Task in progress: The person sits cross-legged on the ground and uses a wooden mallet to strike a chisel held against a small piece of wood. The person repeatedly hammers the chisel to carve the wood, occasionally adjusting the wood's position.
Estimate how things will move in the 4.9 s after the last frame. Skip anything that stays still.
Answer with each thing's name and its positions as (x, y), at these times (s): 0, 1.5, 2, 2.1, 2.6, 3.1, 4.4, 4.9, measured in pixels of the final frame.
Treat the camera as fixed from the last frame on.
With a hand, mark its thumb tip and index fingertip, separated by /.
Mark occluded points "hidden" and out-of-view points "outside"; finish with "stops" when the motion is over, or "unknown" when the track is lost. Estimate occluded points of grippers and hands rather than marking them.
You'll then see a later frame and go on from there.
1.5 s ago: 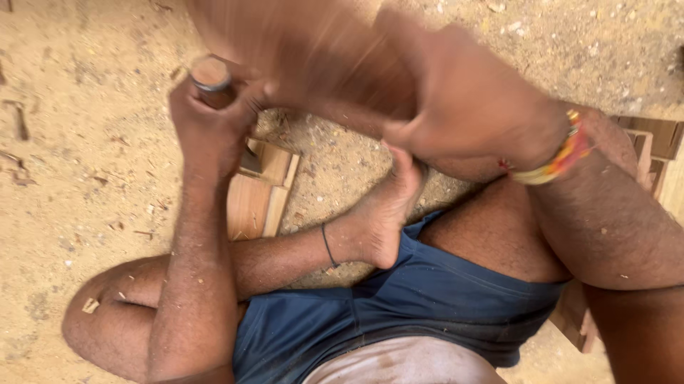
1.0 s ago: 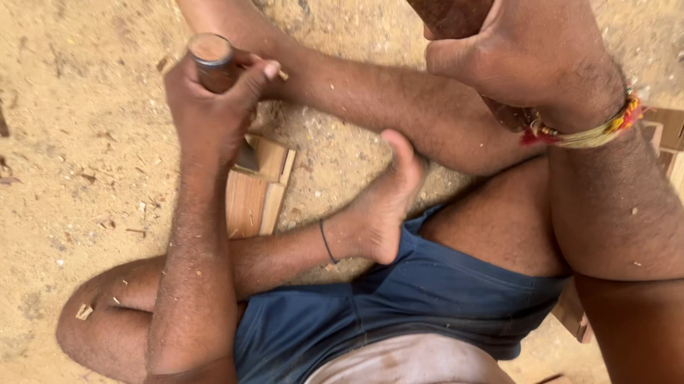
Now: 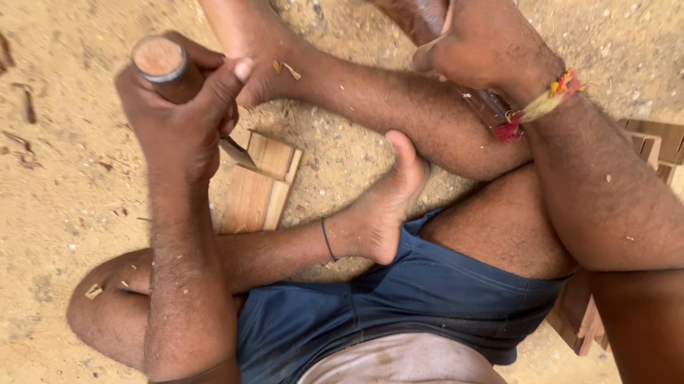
dark wooden mallet: (425, 21) outside stops
wooden-handled chisel: (192, 105) (179, 141) outside outside outside (280, 12) (308, 17) (322, 35)
small notched wood block: (260, 187) (260, 187) (255, 153) (242, 156) (247, 138) (193, 148) (224, 171) (217, 199)
left hand: (243, 68)/(225, 74) (85, 117)/(117, 97) (219, 129)/(218, 134) (156, 123)/(149, 115) (267, 174)/(197, 112) (224, 162)/(180, 115) (281, 166)/(232, 117) (254, 155)/(222, 109)
right hand: (422, 62)/(434, 12) (269, 145)/(256, 125) (320, 50)/(323, 50) (320, 42)/(319, 46) (315, 33)/(318, 37) (294, 59)/(291, 61) (336, 54)/(345, 54) (345, 80)/(345, 78)

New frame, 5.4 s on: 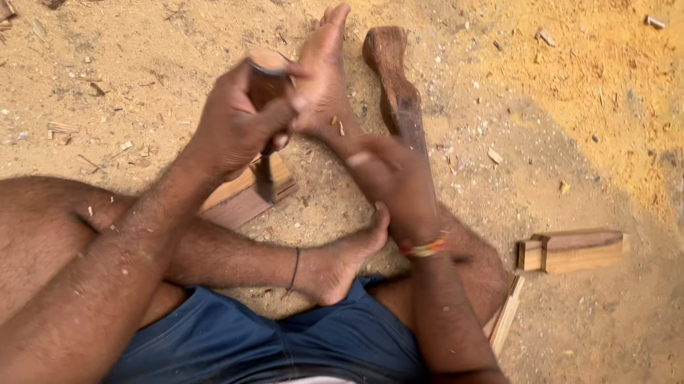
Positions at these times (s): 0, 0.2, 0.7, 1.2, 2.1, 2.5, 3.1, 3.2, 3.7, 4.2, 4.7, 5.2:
dark wooden mallet: (406, 112) (400, 114) (432, 119) (552, 182) (525, 146) (491, 147) (471, 147) (496, 149) (398, 165) (524, 162) (398, 153) (421, 148)
wooden-handled chisel: (267, 117) (291, 135) (312, 129) (327, 113) (338, 121) (338, 117) (341, 136) (343, 135) (340, 135) (335, 134) (326, 127) (170, 143)
left hand: (306, 108)/(302, 89) (330, 152)/(314, 132) (348, 143)/(335, 125) (352, 131)/(340, 104) (358, 141)/(350, 114) (353, 133)/(345, 101) (360, 149)/(350, 121) (361, 150)/(352, 121) (355, 146)/(349, 116) (355, 145)/(344, 111) (349, 144)/(334, 118) (271, 175)/(251, 147)
right hand: (360, 166)/(365, 146) (391, 152)/(425, 118) (420, 159)/(440, 131) (585, 168)/(564, 137) (487, 159)/(522, 134) (451, 189)/(452, 161) (442, 175)/(465, 145) (465, 167)/(487, 147) (417, 212)/(417, 177) (492, 168)/(506, 149) (392, 210)/(397, 170) (400, 201)/(411, 171)

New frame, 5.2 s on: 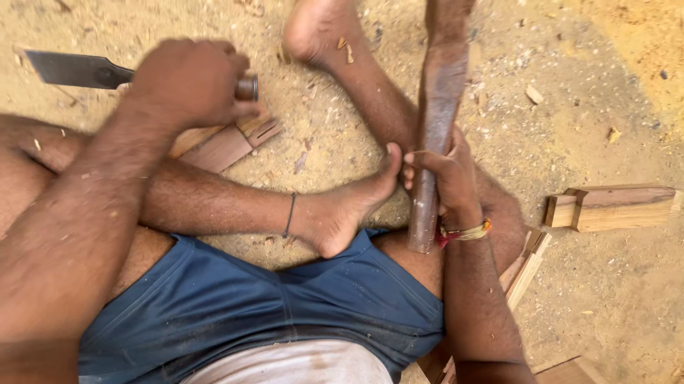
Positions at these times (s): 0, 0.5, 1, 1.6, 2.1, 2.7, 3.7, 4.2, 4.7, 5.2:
dark wooden mallet: (440, 91) (423, 101) (425, 99) (421, 98) (422, 95) (525, 82) outside outside (347, 46) (400, 29)
wooden-handled chisel: (144, 79) (222, 97) (293, 51) (285, 43) (297, 46) (289, 29) (274, 39) (277, 38) (277, 56) (237, 30)
small notched wood block: (222, 144) (213, 125) (247, 128) stops
left hand: (265, 120)/(241, 87) (302, 134)/(285, 83) (344, 67)/(323, 64) (338, 54)/(327, 45) (340, 59)/(321, 56) (331, 43)/(312, 30) (316, 47)/(299, 54) (318, 52)/(306, 52) (315, 60)/(301, 61) (283, 31)/(270, 34)
right hand: (411, 155)/(426, 119) (401, 167)/(418, 133) (400, 165)/(418, 132) (394, 166)/(411, 131) (394, 165)/(412, 128) (434, 157)/(463, 120) (525, 89)/(568, 28) (456, 84)/(478, 43) (408, 114)/(425, 78) (405, 111)/(428, 88)

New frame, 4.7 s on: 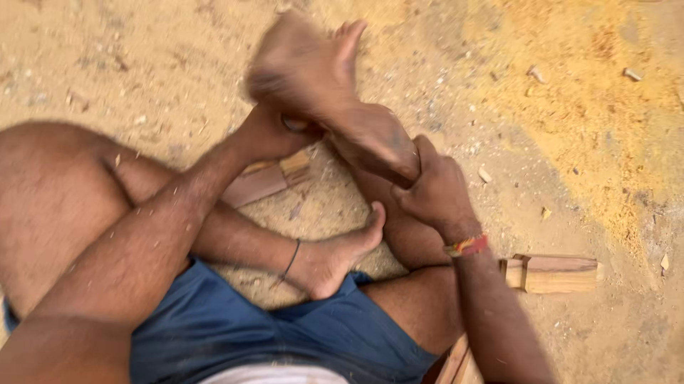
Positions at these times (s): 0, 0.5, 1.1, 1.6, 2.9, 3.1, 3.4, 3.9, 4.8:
dark wooden mallet: (353, 123) (393, 113) (385, 123) (385, 121) (552, 144) (556, 185) (420, 106) (351, 133) (426, 138)
wooden-handled chisel: (295, 125) (270, 104) (290, 104) (302, 113) (300, 118) (298, 118) (296, 122) (298, 141) (273, 127)
left hand: (327, 132)/(314, 131) (307, 109)/(295, 109) (331, 119)/(316, 119) (338, 127)/(314, 126) (335, 127)/(320, 125) (333, 128)/(319, 124) (330, 135)/(316, 130) (331, 144)/(319, 135) (310, 125)/(303, 128)
right hand: (400, 180)/(415, 154) (395, 177)/(414, 160) (394, 184)/(412, 162) (394, 181)/(411, 158) (479, 179)/(494, 167) (485, 185)/(497, 167) (435, 176)/(449, 148) (397, 196)/(419, 165) (399, 198)/(405, 186)

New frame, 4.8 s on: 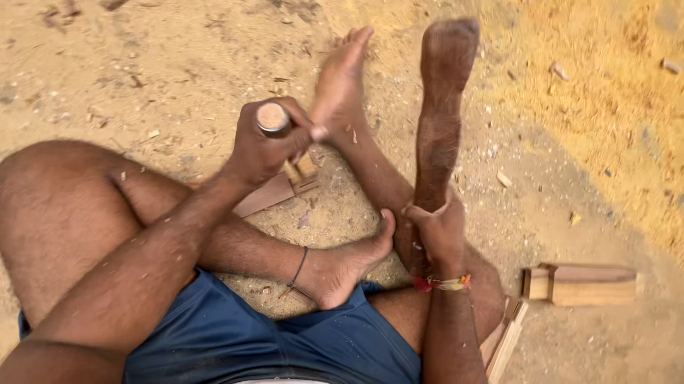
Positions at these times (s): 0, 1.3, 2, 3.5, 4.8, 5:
dark wooden mallet: (438, 139) (443, 148) (505, 159) (368, 152) (427, 152) (429, 146)
wooden-handled chisel: (278, 133) (298, 126) (307, 149) (297, 158) (290, 157) (293, 142)
left hand: (315, 129)/(309, 133) (339, 139)/(327, 139) (344, 160)/(329, 157) (332, 167)/(322, 162) (334, 168)/(328, 164) (334, 156)/(322, 153)
right hand: (411, 202)/(417, 189) (416, 194)/(415, 189) (431, 221)/(459, 180) (422, 207)/(444, 184) (399, 203)/(392, 191) (404, 202)/(395, 189)

